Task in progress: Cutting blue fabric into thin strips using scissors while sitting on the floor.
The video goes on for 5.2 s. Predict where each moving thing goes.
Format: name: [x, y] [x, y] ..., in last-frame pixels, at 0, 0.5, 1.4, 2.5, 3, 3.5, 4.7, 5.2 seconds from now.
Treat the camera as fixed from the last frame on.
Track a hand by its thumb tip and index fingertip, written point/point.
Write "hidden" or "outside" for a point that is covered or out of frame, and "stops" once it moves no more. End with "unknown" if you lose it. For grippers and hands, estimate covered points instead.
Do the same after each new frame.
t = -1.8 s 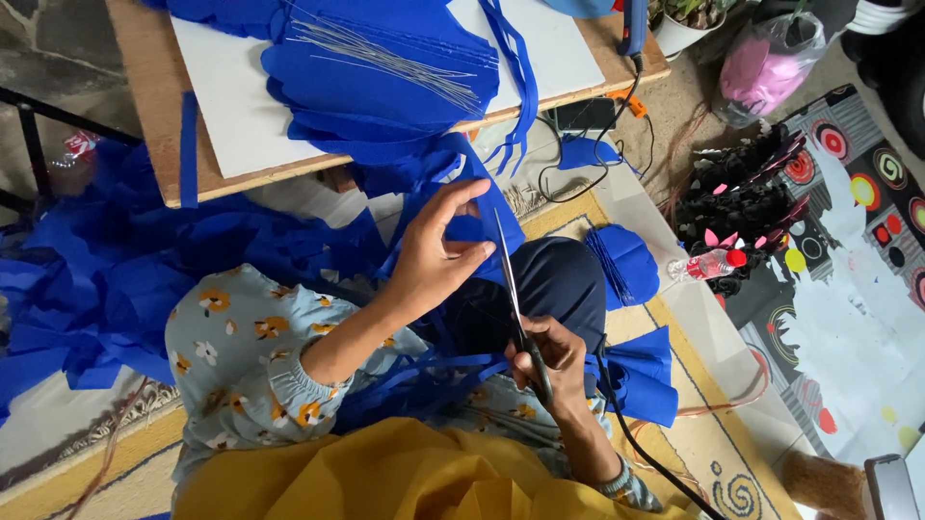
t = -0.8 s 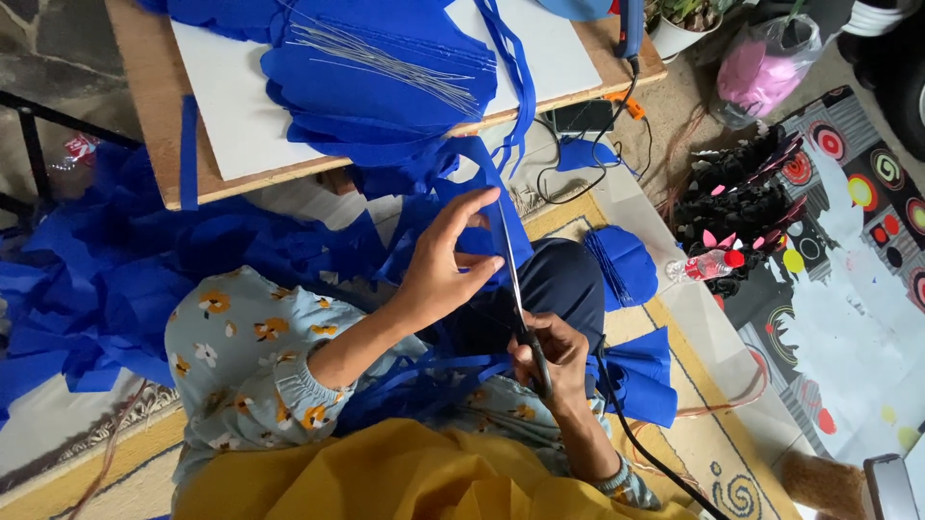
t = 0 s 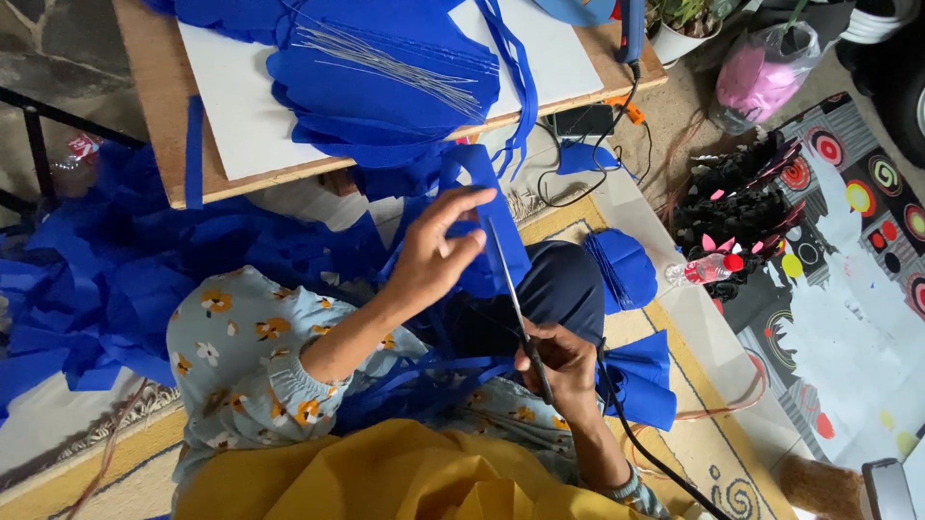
left hand: [481, 236]/[492, 192] [494, 248]/[497, 197] [505, 265]/[502, 194] [478, 239]/[478, 174] [491, 251]/[502, 189] [497, 266]/[510, 196] [494, 257]/[498, 194] [500, 275]/[506, 195]

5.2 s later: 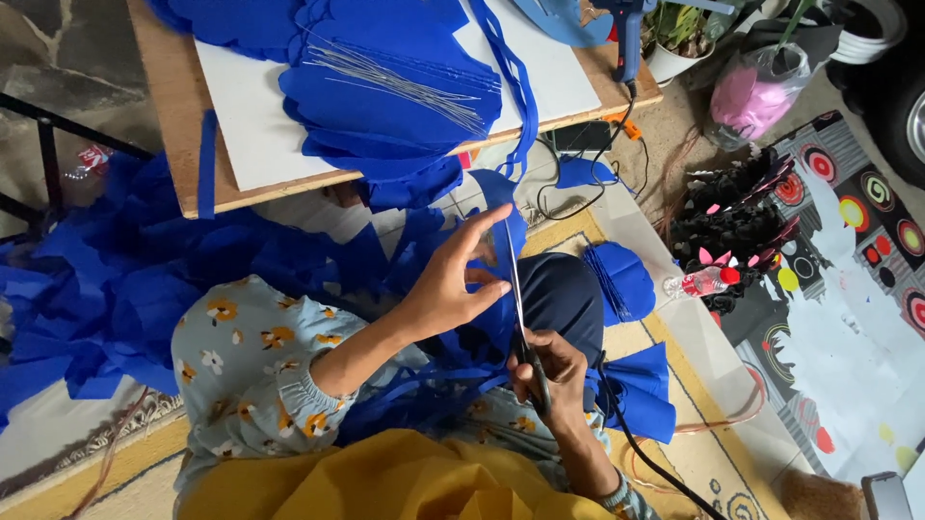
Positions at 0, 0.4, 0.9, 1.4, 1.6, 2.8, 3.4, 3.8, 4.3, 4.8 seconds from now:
large blue fabric piece: [488, 253] [486, 251] [492, 247] [495, 251] [503, 253] [494, 256] [493, 264] [491, 263] [469, 285] [466, 297]
left hand: [503, 287]/[509, 209] [492, 272]/[506, 210] [496, 272]/[506, 215] [500, 281]/[504, 215] [507, 291]/[513, 215] [501, 271]/[499, 204] [503, 285]/[507, 208] [494, 271]/[483, 200] [487, 241]/[483, 245] [491, 253]/[488, 261]

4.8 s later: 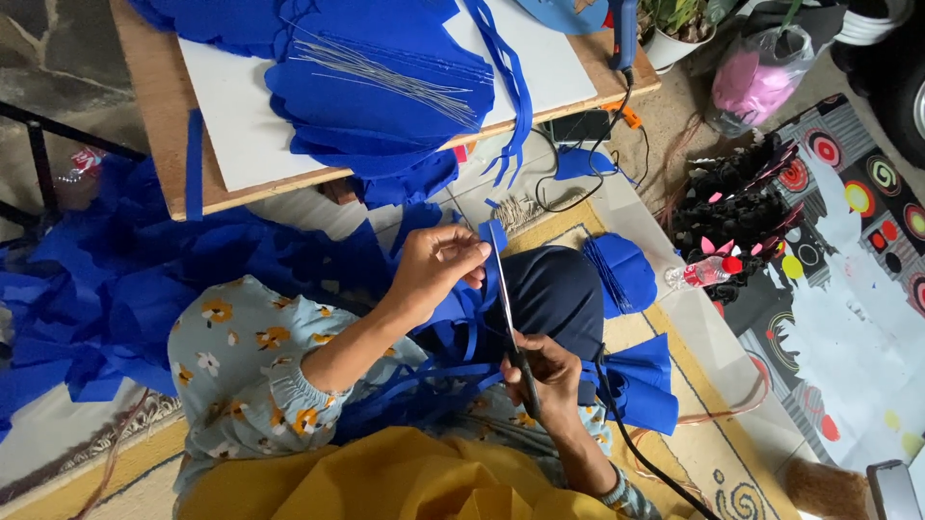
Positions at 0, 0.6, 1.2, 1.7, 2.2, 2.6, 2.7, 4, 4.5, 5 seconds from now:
black-handled scissors: [512, 338] [515, 339] [583, 290] [592, 332] [615, 340] stops
large blue fabric piece: [462, 293] [453, 300] [454, 331] [454, 331] [454, 331] [454, 331] [454, 331] [454, 331] [435, 284] [486, 314]
long thin blue fabric strip: [471, 329] [471, 333] [504, 268] [671, 373] [445, 346] [359, 441] [481, 510] [407, 432] [420, 418] hidden
left hand: [488, 249]/[485, 256] [493, 263]/[492, 268] [497, 241]/[490, 247] [621, 347]/[605, 333] [347, 488]/[346, 512] unknown
right hand: [504, 371]/[509, 341] [509, 370]/[514, 341] [574, 321]/[587, 302] [571, 347]/[590, 306] [515, 384]/[516, 379] [568, 338]/[580, 339] [594, 375]/[609, 370] [534, 385]/[523, 348] [462, 278]/[461, 259] [501, 250]/[493, 255]

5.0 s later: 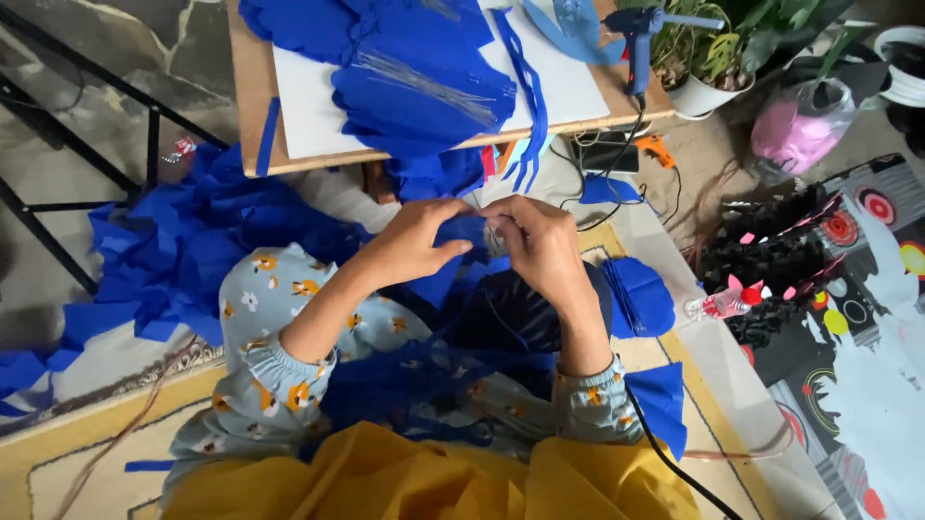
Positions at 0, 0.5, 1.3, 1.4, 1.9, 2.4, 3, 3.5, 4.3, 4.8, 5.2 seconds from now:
large blue fabric piece: [462, 243] [473, 206] [481, 132] [479, 131] [372, 108] [451, 111] [396, 106] [395, 247] hidden hidden hidden
narrow blue fabric offcut: hidden hidden hidden hidden [627, 179] [610, 197] [723, 195] [606, 190] [574, 170] [610, 185] [615, 236]
left hand: [468, 251]/[476, 212] [421, 226]/[418, 224] [398, 95]/[395, 84] [408, 76]/[408, 63] outside [388, 13]/outside outside [520, 230]/[511, 167] [516, 66]/[555, 67] [595, 61]/[617, 60] [584, 237]/[578, 194]
right hand: [496, 214]/[488, 215] [583, 133]/[576, 119] [620, 186]/[614, 151] [629, 187]/[630, 146] [652, 183]/[666, 154] [645, 210]/[634, 179] [788, 202]/[791, 187] [644, 187]/[632, 160] [607, 269]/[594, 240] [619, 313]/[590, 285] [605, 259]/[611, 213]

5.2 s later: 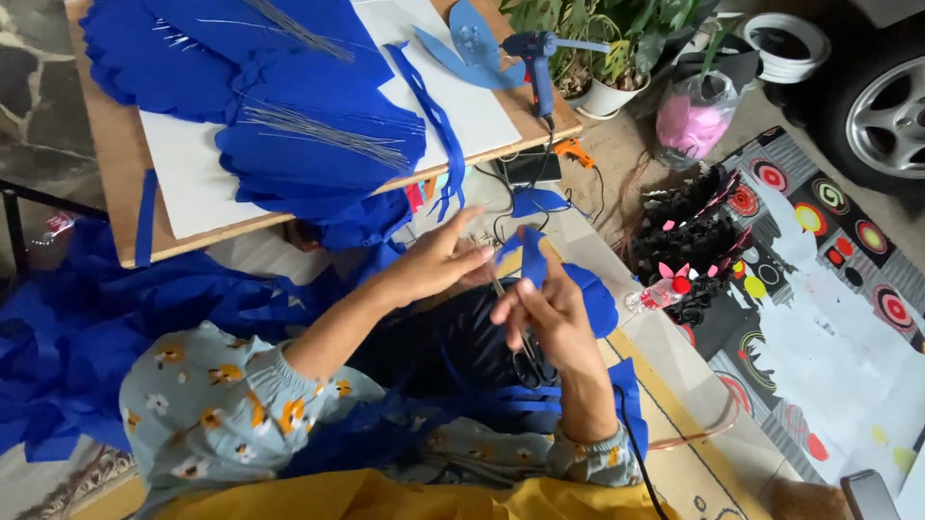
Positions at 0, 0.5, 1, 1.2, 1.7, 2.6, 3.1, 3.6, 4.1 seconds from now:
black-handled scissors: [520, 339] [520, 339] [526, 313] [519, 314] [527, 324] [467, 339] [465, 329] stops
narrow blue fabric offcut: [532, 257] [494, 235] [448, 203] [447, 202] [428, 196] [431, 209] [438, 224] [435, 222] [431, 219]
left hand: [503, 260]/[491, 214] [473, 243]/[486, 222] [438, 210]/[438, 191] [438, 212]/[441, 194] [424, 217]/[424, 189] [431, 232]/[424, 197] [435, 247]/[433, 201] [434, 246]/[428, 200] [431, 245]/[424, 198]
right hand: [527, 283]/[524, 233] [495, 287]/[511, 215] [540, 358]/[548, 325] [527, 362]/[532, 330] [549, 366]/[544, 331] [476, 396]/[483, 338] [476, 379]/[479, 327] [474, 362]/[480, 324] [469, 366]/[478, 324]

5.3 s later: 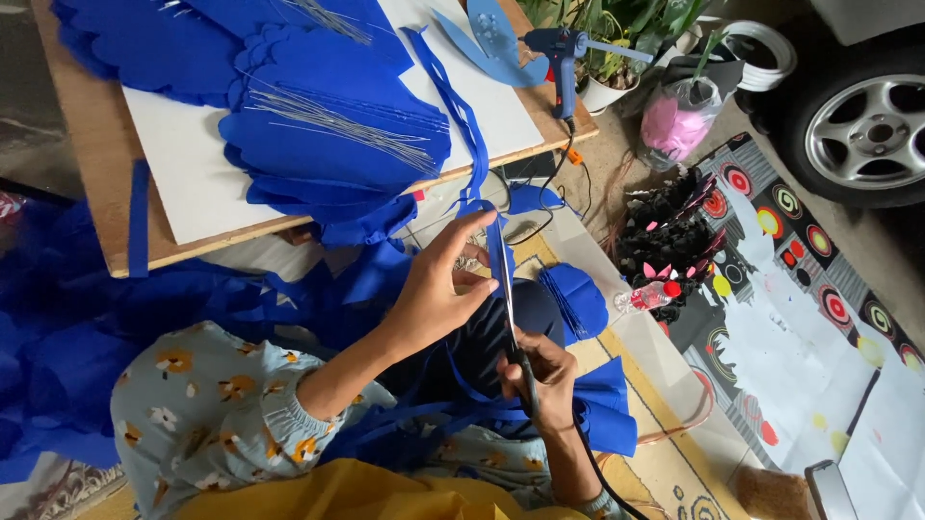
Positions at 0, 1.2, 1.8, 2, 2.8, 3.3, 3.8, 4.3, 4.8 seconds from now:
black-handled scissors: [515, 338] [503, 356] [506, 352] [506, 353] [501, 353] [497, 357] [501, 354] stops
narrow blue fabric offcut: [497, 248] [476, 265] [485, 266] [487, 267] [482, 257] [471, 257] [481, 265] [483, 265] [488, 260]
left hand: [489, 288]/[496, 216] [468, 265]/[474, 213] [479, 277]/[488, 217] [479, 278]/[486, 218] [472, 286]/[483, 218] [467, 267]/[472, 219] [476, 282]/[485, 225] [479, 288]/[485, 225] [484, 297]/[490, 229]
right hand: [509, 370]/[506, 333] [498, 389]/[498, 350] [500, 387]/[499, 353] [501, 387]/[498, 355] [495, 385]/[495, 358] [490, 393]/[491, 356] [496, 393]/[495, 355] [497, 389]/[496, 354] [498, 384]/[496, 352]

